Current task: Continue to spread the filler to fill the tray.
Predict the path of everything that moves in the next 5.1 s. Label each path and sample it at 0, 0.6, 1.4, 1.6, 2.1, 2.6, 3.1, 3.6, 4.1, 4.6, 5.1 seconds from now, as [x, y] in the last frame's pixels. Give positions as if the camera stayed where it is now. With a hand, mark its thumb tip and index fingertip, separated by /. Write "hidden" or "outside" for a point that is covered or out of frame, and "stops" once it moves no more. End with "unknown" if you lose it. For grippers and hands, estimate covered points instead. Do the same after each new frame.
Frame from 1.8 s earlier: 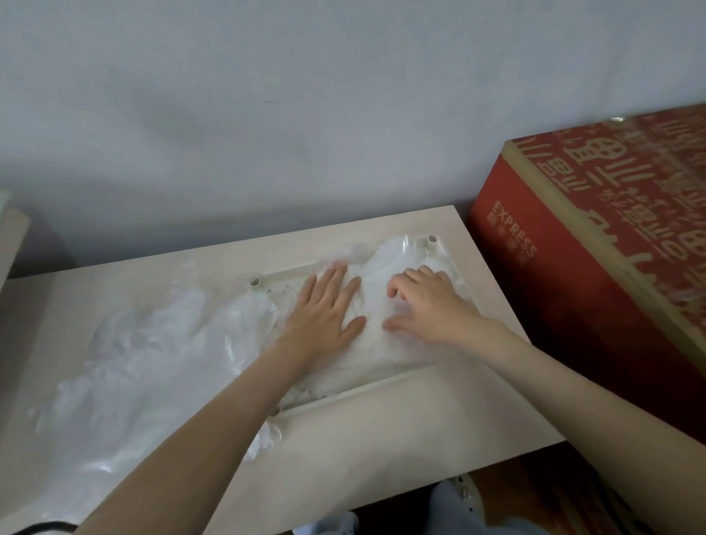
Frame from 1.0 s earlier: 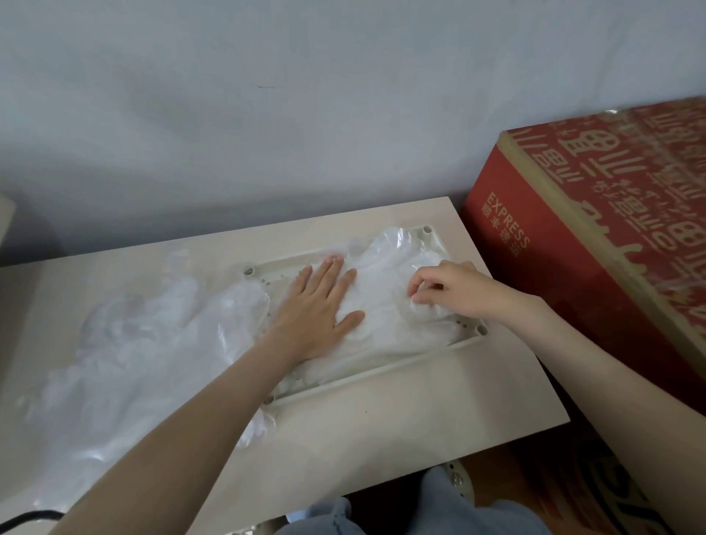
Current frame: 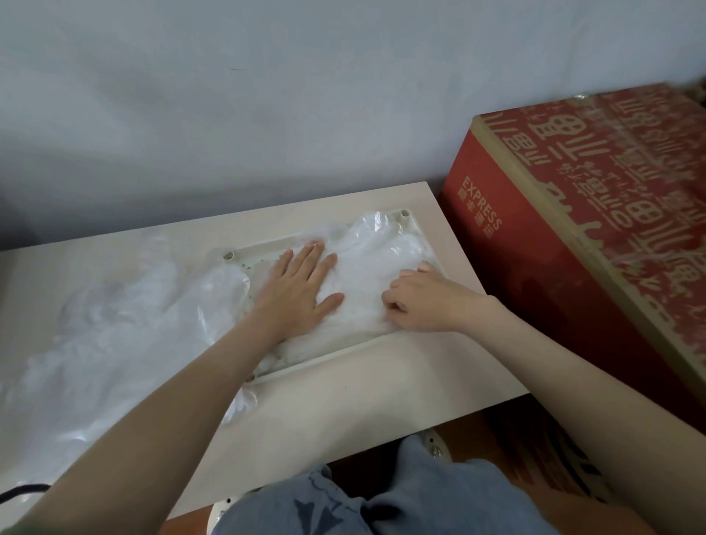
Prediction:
clear disposable plastic glove: [357, 282] [357, 284] [360, 289] [360, 290] [338, 293] [338, 293] [338, 293] [338, 293] hidden hidden hidden
clear disposable plastic glove: hidden hidden hidden hidden hidden [133, 359] [133, 351] [98, 289] [272, 273] [344, 267] [356, 296]
left hand: [341, 291]/[330, 252] [341, 292]/[332, 251] [340, 291]/[332, 249] [340, 290]/[330, 247] [327, 283]/[332, 258] [203, 279]/[191, 255] [130, 372]/[124, 360] [125, 316]/[140, 313] [247, 243]/[221, 240] [290, 263]/[288, 270] [346, 255]/[360, 260]
right hand: [385, 301]/[396, 308] [395, 314]/[371, 309] [435, 304]/[419, 296] [440, 292]/[425, 284] [379, 308]/[364, 279] [342, 288]/[327, 257] [239, 330]/[233, 314] [170, 284]/[190, 319] [305, 223]/[290, 211] [404, 236]/[400, 216] [368, 253]/[375, 188]

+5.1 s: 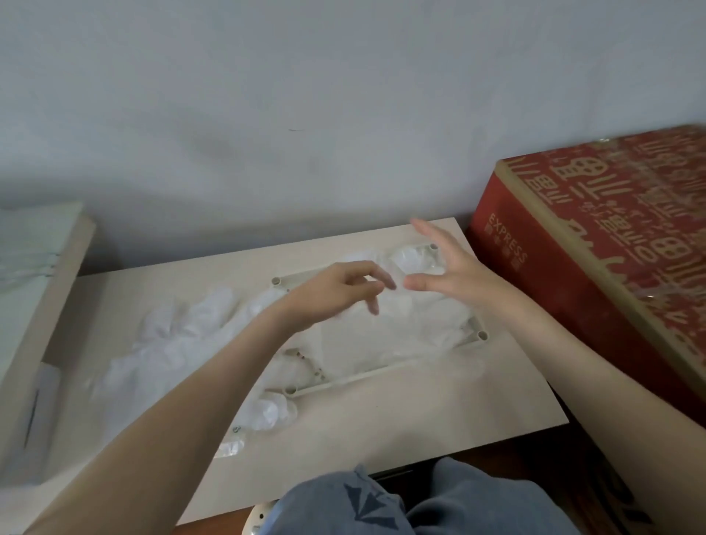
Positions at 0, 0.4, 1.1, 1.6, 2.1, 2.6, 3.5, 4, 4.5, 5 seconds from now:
clear disposable plastic glove: [388, 317] [390, 312] [380, 307] [381, 309] [375, 310] [375, 303] [375, 311] [379, 311] stops
left hand: [380, 281]/[392, 286] [366, 266]/[378, 273] [333, 274]/[332, 265] [365, 315]/[354, 274] [365, 316]/[347, 265] [364, 315]/[349, 268] [365, 317]/[356, 275] [367, 316]/[355, 274] [352, 305]/[349, 270] [244, 321]/[224, 316]
right hand: [400, 280]/[406, 224] [406, 284]/[413, 287] [395, 261]/[405, 257] [404, 263]/[402, 264] [350, 275]/[368, 274] [360, 252]/[361, 239] [368, 268]/[360, 259] [401, 325]/[401, 287] [475, 294]/[451, 259] [340, 343]/[329, 317]

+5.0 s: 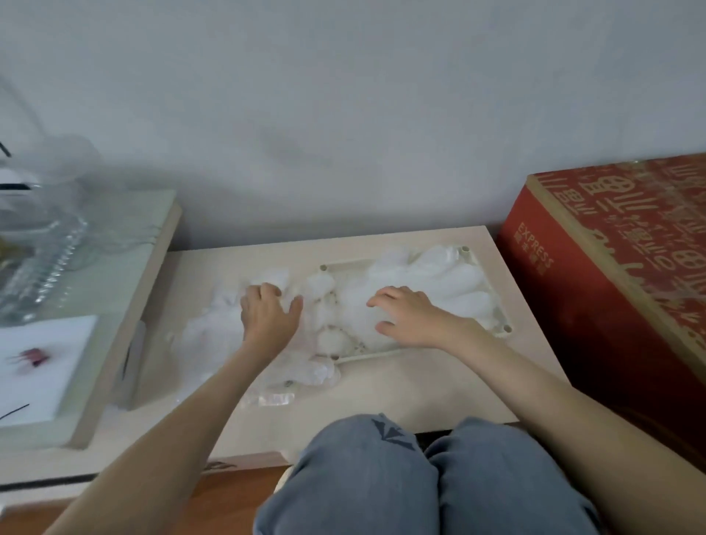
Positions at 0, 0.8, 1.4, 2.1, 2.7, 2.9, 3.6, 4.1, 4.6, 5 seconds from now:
clear disposable plastic glove: [259, 336] [285, 315] [384, 283] [416, 296] [401, 298] [401, 300] [405, 297] [408, 297] stops
left hand: [293, 297]/[275, 293] [308, 277]/[307, 282] [350, 259]/[340, 260] [379, 271]/[383, 278] [364, 268]/[378, 271] [362, 272]/[389, 271] [371, 266]/[379, 269] [365, 273]/[360, 249] [398, 313]/[399, 280] [400, 313]/[399, 281]
right hand: [376, 320]/[367, 300] [294, 310]/[282, 298] [417, 279]/[405, 252] [467, 244]/[450, 258] [428, 298]/[416, 264] [409, 287]/[418, 256] [409, 274]/[421, 275] [433, 257]/[440, 261] [421, 303]/[401, 263] [423, 291]/[429, 293]

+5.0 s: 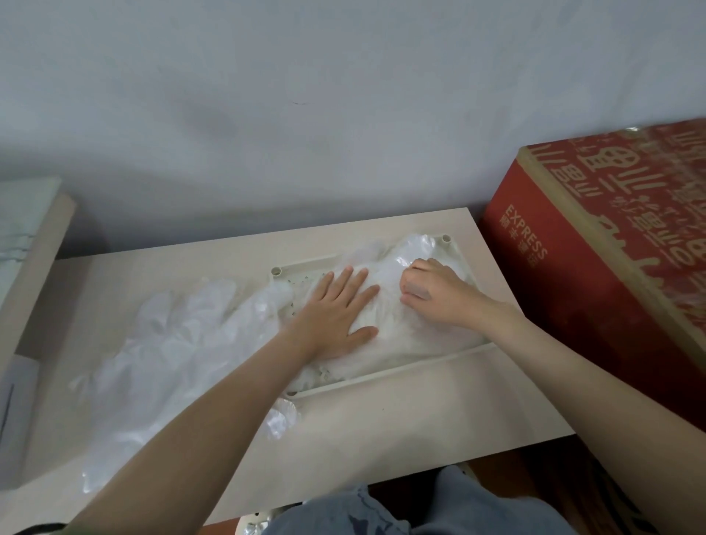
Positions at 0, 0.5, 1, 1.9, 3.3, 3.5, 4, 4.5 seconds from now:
clear disposable plastic glove: [390, 307] [397, 305] [390, 308] [381, 322] stops
clear disposable plastic glove: hidden hidden hidden hidden [194, 373] [202, 371] [190, 369] [330, 275]
left hand: [376, 326]/[374, 281] [376, 325]/[374, 280] [377, 323]/[370, 284] [379, 326]/[374, 281] [254, 365]/[238, 327] [205, 394]/[196, 365] [177, 338]/[176, 336] [324, 274]/[339, 280]
right hand: [403, 295]/[410, 297] [449, 255]/[442, 249] [398, 305]/[401, 277] [393, 325]/[389, 284] [392, 319]/[383, 312] [325, 336]/[317, 328] [252, 318]/[266, 343] [345, 266]/[336, 259]

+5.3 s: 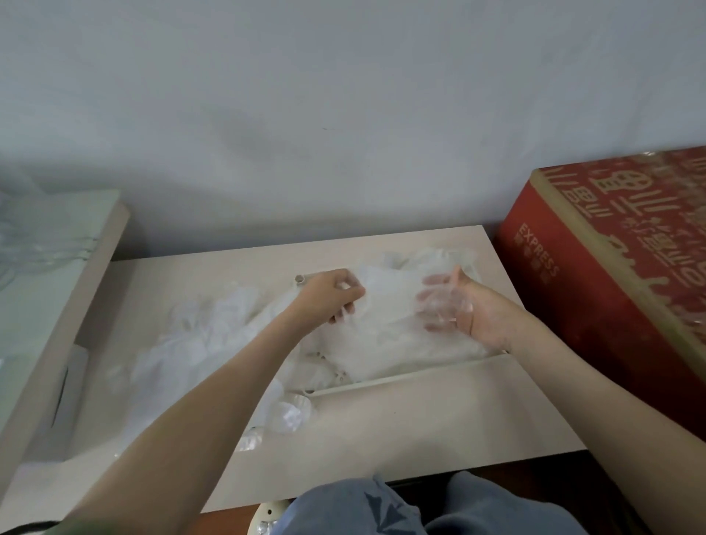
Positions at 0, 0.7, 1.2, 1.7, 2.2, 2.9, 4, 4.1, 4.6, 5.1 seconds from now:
clear disposable plastic glove: [403, 309] [394, 315] [394, 308] [389, 302] [396, 302] [404, 308] [411, 310] stops
left hand: [362, 288]/[360, 292] [361, 301]/[367, 292] [367, 270]/[372, 283] [370, 247]/[359, 276] [359, 267]/[367, 280] [361, 271]/[359, 287] [399, 326]/[389, 285] [400, 328]/[390, 284] [402, 330]/[389, 281] [400, 319]/[392, 280]
right hand: [446, 268]/[422, 287] [419, 297]/[419, 295] [427, 289]/[425, 291] [416, 277]/[410, 279] [438, 250]/[433, 268] [438, 268]/[432, 262] [431, 289]/[433, 272] [442, 288]/[440, 268] [436, 302]/[450, 276] [438, 309]/[433, 284]

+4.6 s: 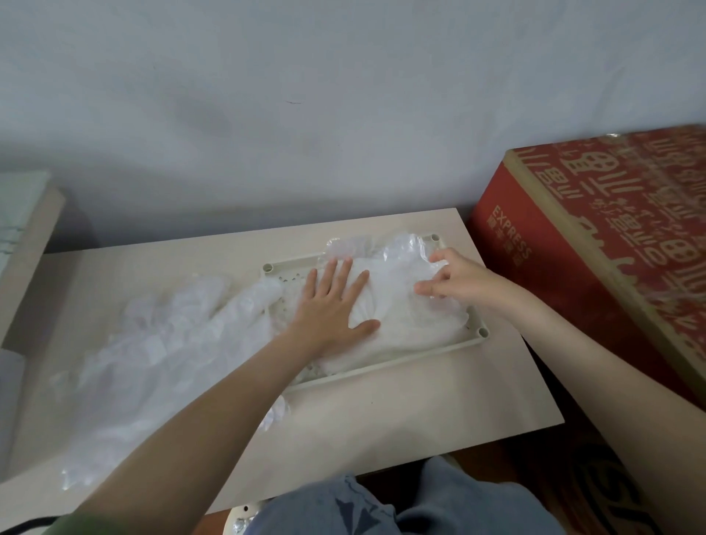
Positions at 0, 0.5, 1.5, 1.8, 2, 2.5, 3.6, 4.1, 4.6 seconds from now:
clear disposable plastic glove: hidden hidden hidden hidden hidden [181, 358] [192, 358] [257, 273] [362, 278]
left hand: [378, 318]/[363, 267] [376, 307]/[367, 266] [379, 320]/[367, 273] [381, 322]/[366, 272] [381, 324]/[366, 274] [351, 292]/[344, 278] [178, 336]/[179, 341] [307, 291]/[308, 297] [340, 276]/[337, 287]
right hand: [412, 288]/[426, 261] [415, 295]/[409, 270] [460, 271]/[452, 266] [377, 311]/[364, 281] [390, 314]/[389, 278] [402, 307]/[396, 269] [267, 331]/[284, 330] [293, 273]/[285, 270] [401, 252]/[394, 251]

